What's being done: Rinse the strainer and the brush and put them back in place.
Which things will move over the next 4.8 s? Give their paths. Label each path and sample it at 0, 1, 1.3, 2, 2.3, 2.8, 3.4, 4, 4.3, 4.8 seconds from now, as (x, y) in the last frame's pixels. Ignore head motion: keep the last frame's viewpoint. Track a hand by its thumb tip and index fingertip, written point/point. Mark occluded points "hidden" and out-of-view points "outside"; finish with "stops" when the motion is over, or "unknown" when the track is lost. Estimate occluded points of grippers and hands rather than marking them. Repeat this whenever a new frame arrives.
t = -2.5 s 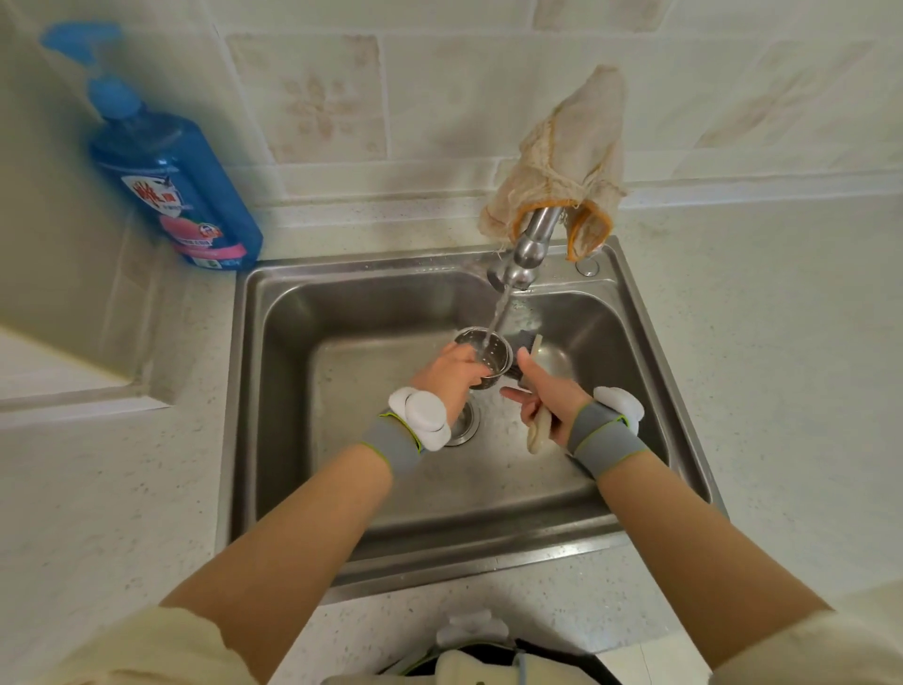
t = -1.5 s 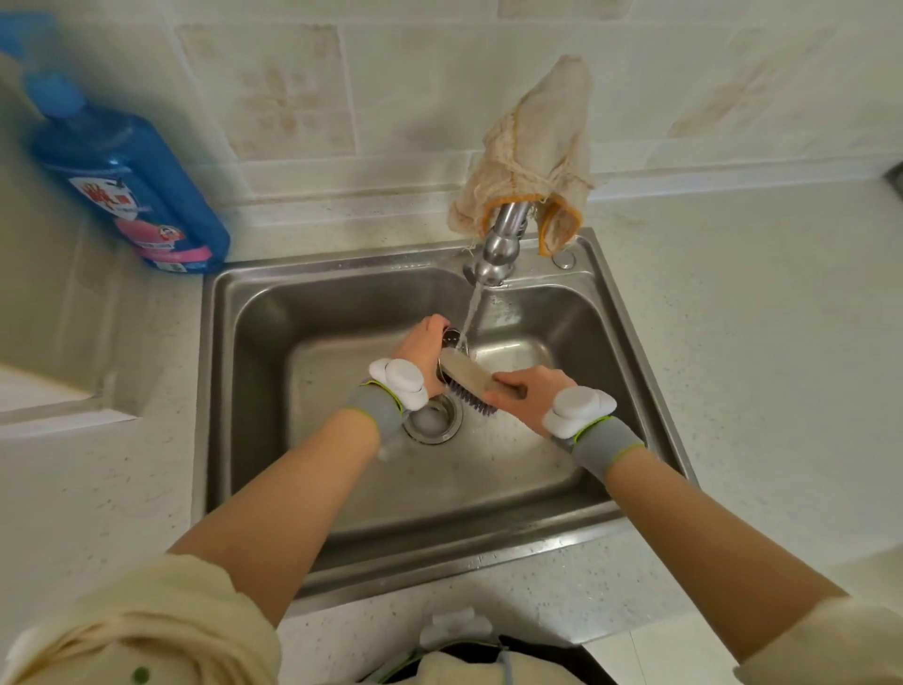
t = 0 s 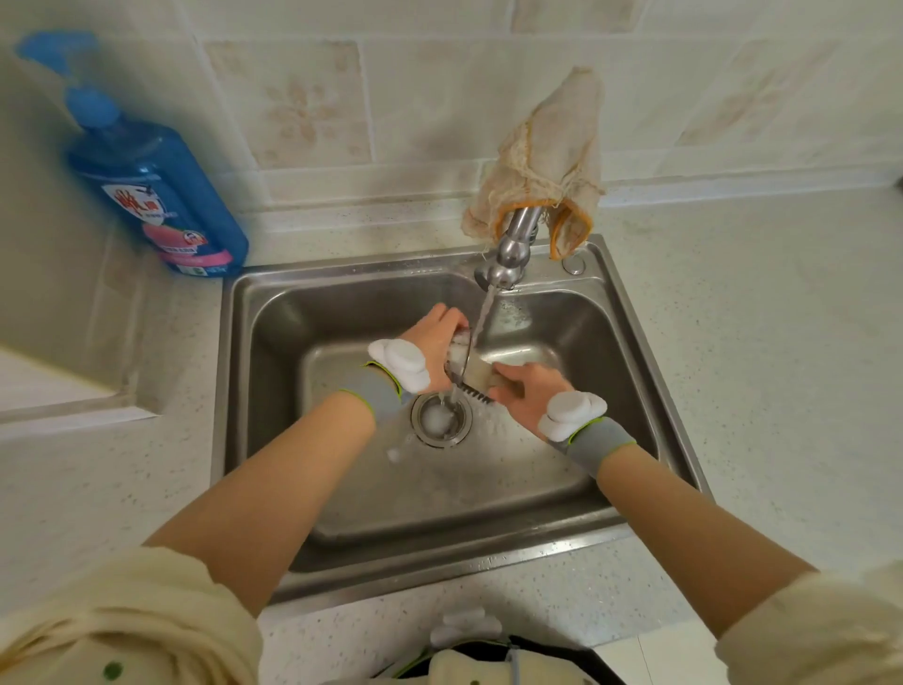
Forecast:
small metal sink strainer: (457, 353) (465, 368) (392, 414) (447, 378) (454, 359) (473, 355) (465, 374) (411, 408) (429, 397) (461, 371)
beige scrub brush with dark bristles: (487, 379) (527, 379) (501, 402) (523, 403) (511, 354) (469, 292) (482, 303) (479, 395) (488, 397) (544, 405)
left hand: (453, 381)/(462, 329) (475, 405)/(455, 345) (390, 435)/(396, 388) (464, 412)/(439, 353) (479, 381)/(441, 338) (487, 376)/(457, 333) (481, 398)/(453, 349) (422, 436)/(406, 385) (449, 428)/(410, 377) (480, 401)/(444, 352)
right hand: (491, 386)/(492, 360) (536, 392)/(544, 367) (507, 415)/(517, 391) (529, 415)/(540, 403) (513, 371)/(530, 357) (521, 293)/(521, 310) (519, 325)/(511, 304) (474, 401)/(457, 404) (481, 403)/(466, 403) (537, 407)/(530, 407)

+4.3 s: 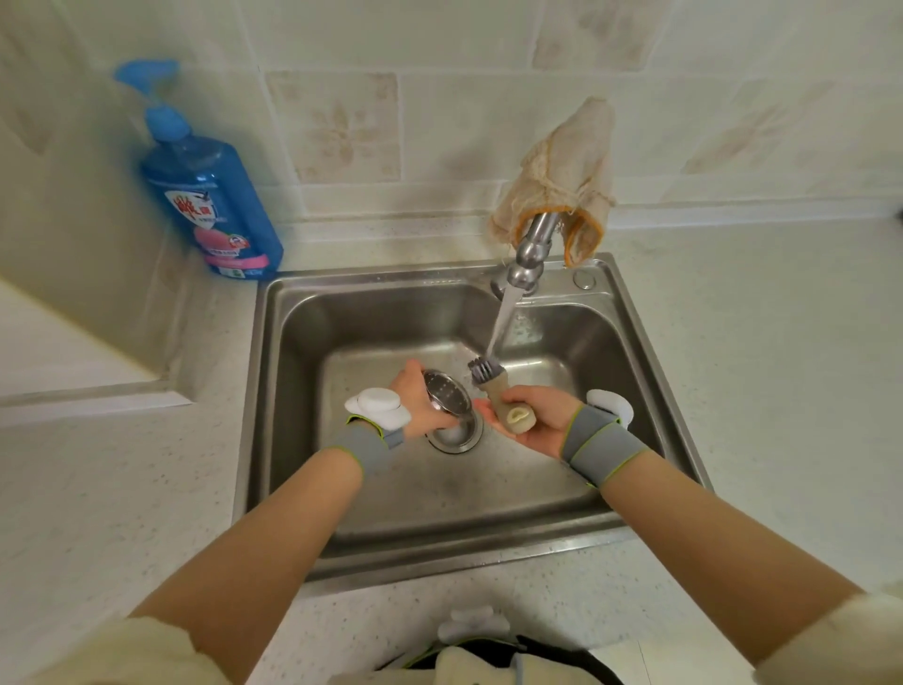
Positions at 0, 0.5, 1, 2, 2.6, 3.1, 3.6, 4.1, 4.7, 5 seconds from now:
small metal sink strainer: (444, 394) (475, 370) (458, 374) (486, 347) (466, 374) (460, 370) (448, 387) (435, 417) (470, 448) (445, 425)
beige scrub brush with dark bristles: (501, 394) (554, 404) (550, 417) (571, 395) (505, 310) (500, 313) (521, 324) (531, 397) (519, 451) (519, 456)
left hand: (463, 423)/(427, 376) (493, 399)/(460, 352) (451, 397)/(457, 345) (507, 373)/(472, 326) (480, 406)/(469, 347) (465, 395)/(459, 344) (437, 409)/(436, 360) (462, 445)/(434, 388) (451, 447)/(455, 447) (428, 442)/(437, 437)
right hand: (495, 398)/(480, 401) (547, 406)/(541, 406) (548, 422)/(538, 423) (569, 398)/(561, 401) (540, 315)/(524, 299) (539, 297)/(510, 283) (539, 338)/(528, 286) (542, 417)/(555, 432) (500, 447)/(501, 468) (514, 440)/(515, 480)

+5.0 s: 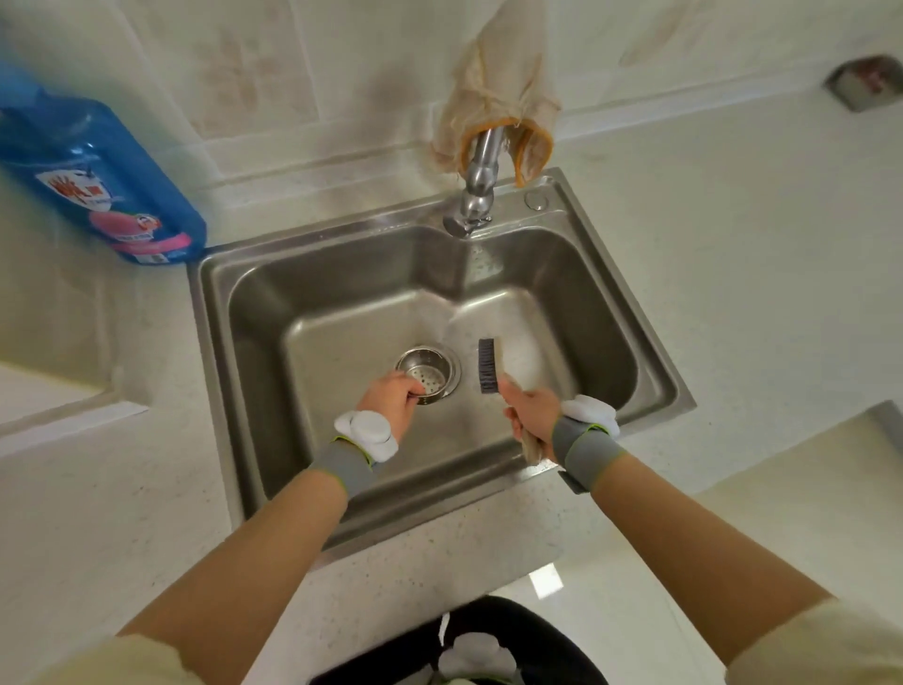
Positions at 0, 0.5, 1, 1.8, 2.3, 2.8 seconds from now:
beige scrub brush with dark bristles: (504, 390) (485, 390) (482, 394) outside hidden hidden
left hand: (412, 395)/(420, 388) (427, 389)/(431, 375) (453, 372)/(447, 374) outside unknown
right hand: (496, 375)/(504, 413) (481, 366)/(486, 427) (476, 384)/(487, 413) outside unknown

